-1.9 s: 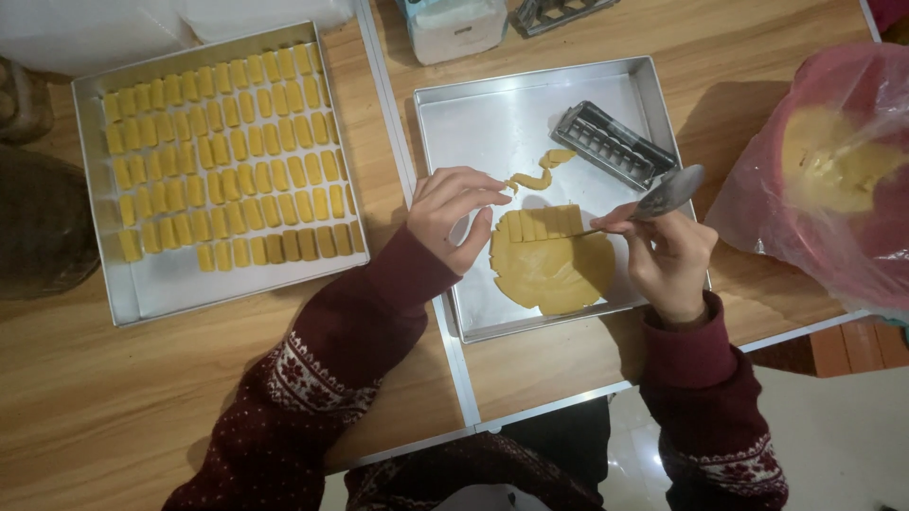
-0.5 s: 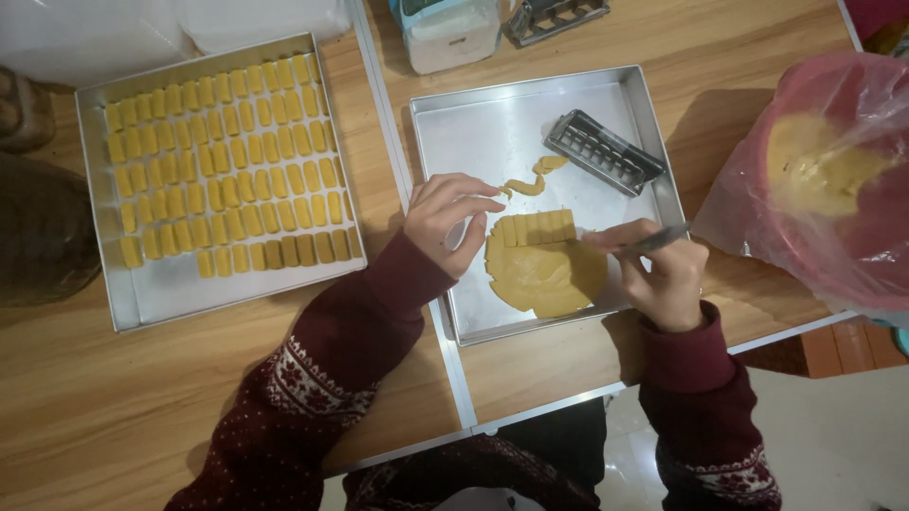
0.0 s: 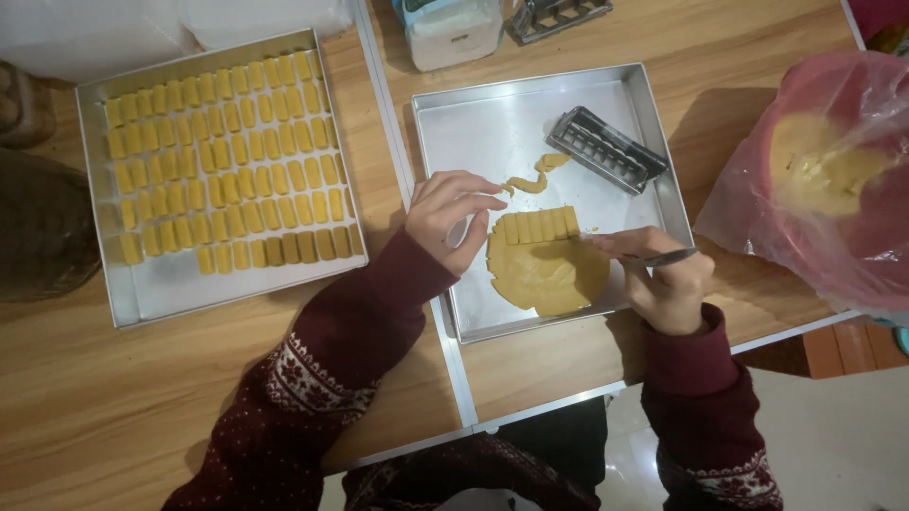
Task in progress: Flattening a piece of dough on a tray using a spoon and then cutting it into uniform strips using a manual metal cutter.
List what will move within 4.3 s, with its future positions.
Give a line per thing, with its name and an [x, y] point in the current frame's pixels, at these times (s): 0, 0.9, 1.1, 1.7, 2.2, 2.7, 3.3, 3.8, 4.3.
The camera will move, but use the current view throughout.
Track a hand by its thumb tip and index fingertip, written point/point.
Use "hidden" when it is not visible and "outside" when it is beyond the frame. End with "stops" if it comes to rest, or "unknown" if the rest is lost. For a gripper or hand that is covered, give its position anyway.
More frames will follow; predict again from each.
metal spoon: [635, 254] [631, 264] [628, 266] [627, 268] [627, 270] [620, 272] [612, 264] [600, 298] [607, 269]
yellow dough strip: [571, 220] [571, 221] [572, 221] [571, 222] [571, 220] [572, 218] [571, 196] [516, 241] [508, 240]
left hand: [482, 212]/[503, 213] [482, 212]/[502, 213] [482, 213]/[503, 215] [484, 215]/[502, 216] [482, 214]/[501, 217] [482, 215]/[502, 217] [486, 215]/[504, 201] [517, 281]/[523, 228] [518, 257]/[515, 236]
right hand: [608, 239]/[596, 249] [611, 248]/[593, 257] [611, 249]/[593, 257] [611, 253]/[592, 259] [609, 252]/[594, 258] [601, 254]/[585, 257] [614, 269]/[593, 263] [594, 313]/[583, 311] [586, 283]/[590, 255]

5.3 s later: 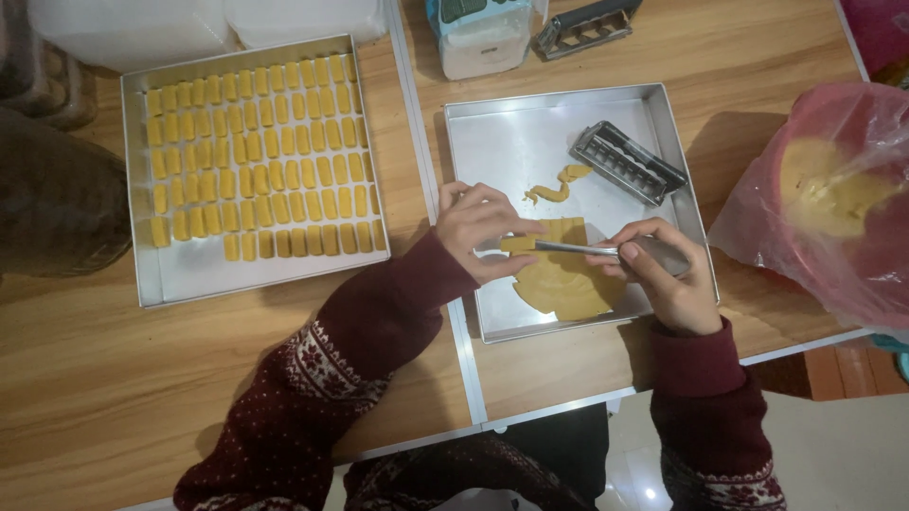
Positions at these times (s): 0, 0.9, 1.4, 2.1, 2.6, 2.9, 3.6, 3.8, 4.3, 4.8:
metal spoon: [608, 251] [620, 250] [617, 250] [620, 236] [614, 238] [608, 246] [599, 256] stops
yellow dough strip: [517, 244] [529, 240] [532, 240] [542, 215] [535, 215] [528, 230] [518, 247] stops
left hand: [539, 260]/[542, 231] [534, 257]/[533, 229] [539, 261]/[540, 221] [534, 247]/[533, 198] [532, 237]/[528, 194] [535, 248]/[538, 220] [538, 258]/[535, 243] stops
right hand: [626, 245]/[613, 240] [635, 243]/[626, 241] [633, 243]/[621, 242] [641, 234]/[632, 228] [636, 241]/[624, 235] [630, 247]/[616, 244] [617, 255]/[604, 255] stops

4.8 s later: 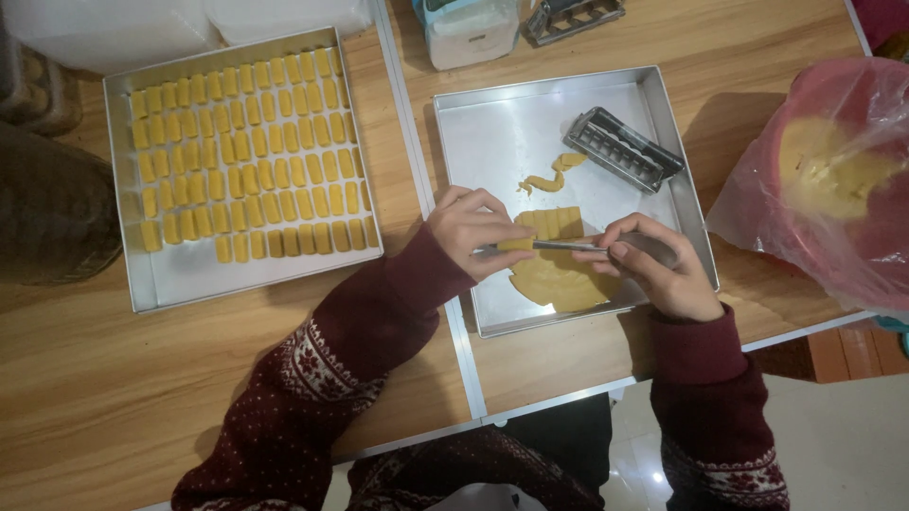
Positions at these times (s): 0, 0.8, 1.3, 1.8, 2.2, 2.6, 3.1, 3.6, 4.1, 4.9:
metal spoon: [596, 248] [612, 244] [617, 232] [611, 242] [609, 245] [607, 259] [604, 263] [630, 234] [617, 239] [620, 237]
yellow dough strip: [516, 244] [528, 244] [533, 248] [534, 280] [535, 285] [553, 324] [551, 331] [545, 252] [539, 256] [536, 250]
left hand: [534, 255]/[530, 240] [531, 252]/[530, 237] [534, 272]/[538, 234] [538, 311]/[552, 267] [533, 330]/[561, 269] [541, 365]/[580, 313] [543, 368]/[573, 316] [555, 274]/[553, 239] [555, 277]/[556, 240] [544, 260]/[547, 242]
right hand: [614, 245]/[601, 248] [633, 238]/[622, 241] [635, 218]/[638, 207] [620, 225]/[620, 209] [619, 226]/[620, 211] [605, 242]/[611, 219] [602, 249]/[604, 224] [648, 213]/[661, 203] [636, 221]/[653, 214] [633, 224]/[651, 215]

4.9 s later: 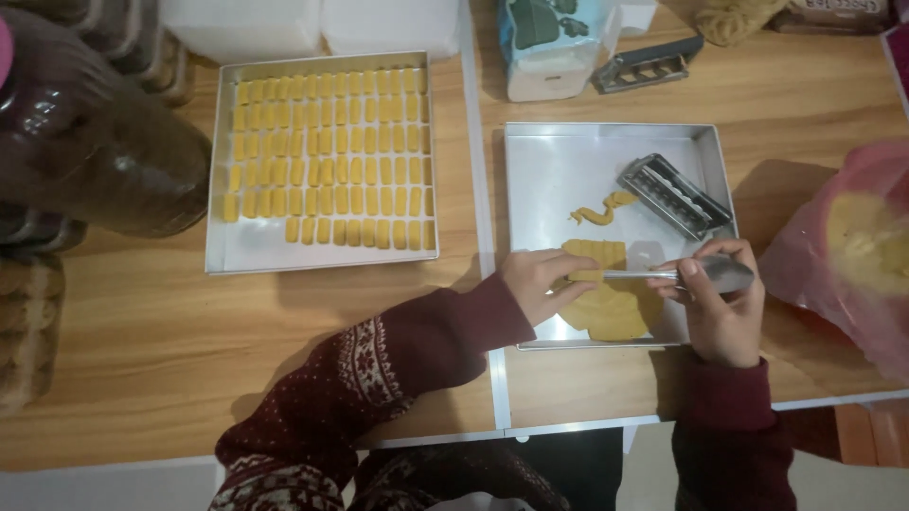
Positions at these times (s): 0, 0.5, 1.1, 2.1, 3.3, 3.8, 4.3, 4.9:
yellow dough strip: [585, 275] [584, 275] [584, 276] [515, 200] [273, 235] stops
left hand: [594, 286]/[599, 269] [595, 287]/[599, 267] [596, 287]/[601, 271] [520, 220]/[523, 193] [278, 226]/[270, 225] [264, 229]/[268, 226] [269, 233]/[273, 224] [272, 228]/[276, 224]
right hand: [683, 264]/[701, 259] [682, 264]/[697, 258] [685, 266]/[696, 262] [707, 264]/[720, 259] [699, 267]/[704, 257] [700, 266]/[709, 258] stops

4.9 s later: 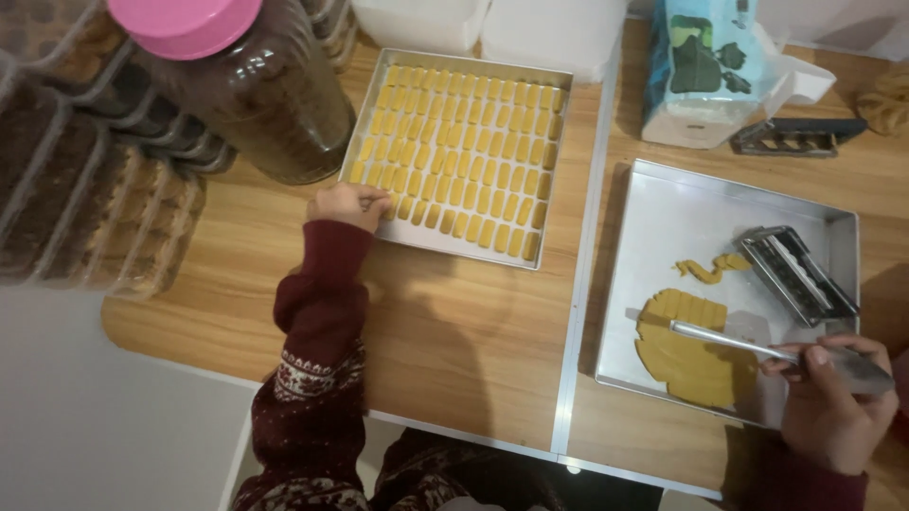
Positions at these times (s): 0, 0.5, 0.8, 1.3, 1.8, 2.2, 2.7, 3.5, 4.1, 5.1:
metal spoon: [774, 353] [830, 347] [836, 329] [803, 342] [761, 365] [861, 363] [855, 344] [863, 337] [869, 331] outside
left hand: [385, 203]/[388, 200] [406, 171]/[401, 146] [588, 261]/[589, 241] [737, 357]/[801, 364] [755, 356]/[797, 352] [744, 328]/[776, 309] [714, 303]/[753, 279] [702, 78]/[729, 45] [683, 285]/[724, 287] [736, 302]/[723, 299]
right hand: [812, 354]/[827, 348] [873, 362]/[878, 363] [821, 359]/[864, 360] [758, 372]/[798, 354] [745, 390]/[749, 373] [860, 371]/[841, 367] [852, 343]/[837, 334] outside/[483, 493] [864, 333]/[800, 311] [846, 326]/[815, 320]

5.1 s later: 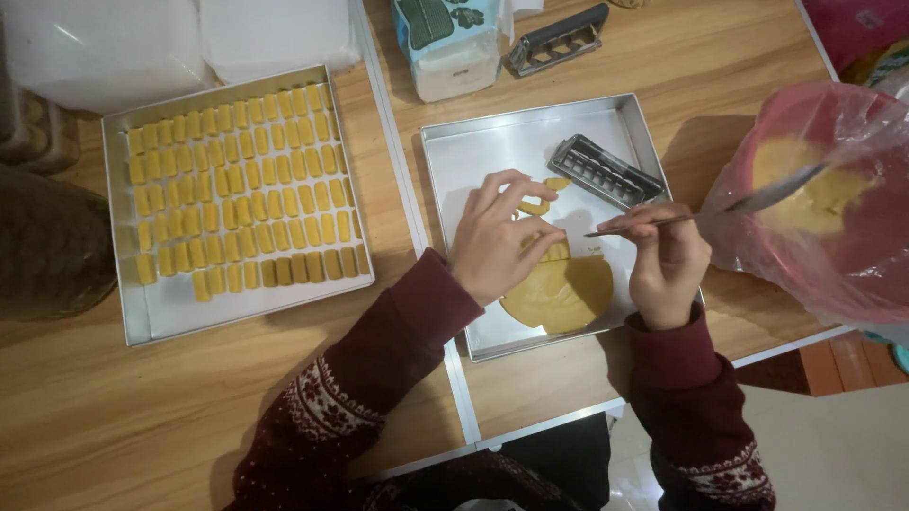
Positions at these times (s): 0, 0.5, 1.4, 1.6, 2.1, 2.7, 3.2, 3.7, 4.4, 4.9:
metal spoon: [696, 216] [619, 229] [607, 236] [605, 235] [611, 254] [615, 259] [620, 267] [618, 277] [616, 286] [606, 285]
left hand: [561, 234]/[550, 235] [517, 207]/[529, 205] [516, 214]/[529, 209] stops
right hand: [644, 221]/[625, 222] [584, 238]/[582, 248] [581, 249]/[575, 256] [583, 247]/[576, 258] [598, 251]/[581, 266] [605, 259]/[574, 264] [604, 262]/[576, 266] [605, 265]/[578, 268] [604, 282]/[577, 271] [600, 272]/[571, 267]

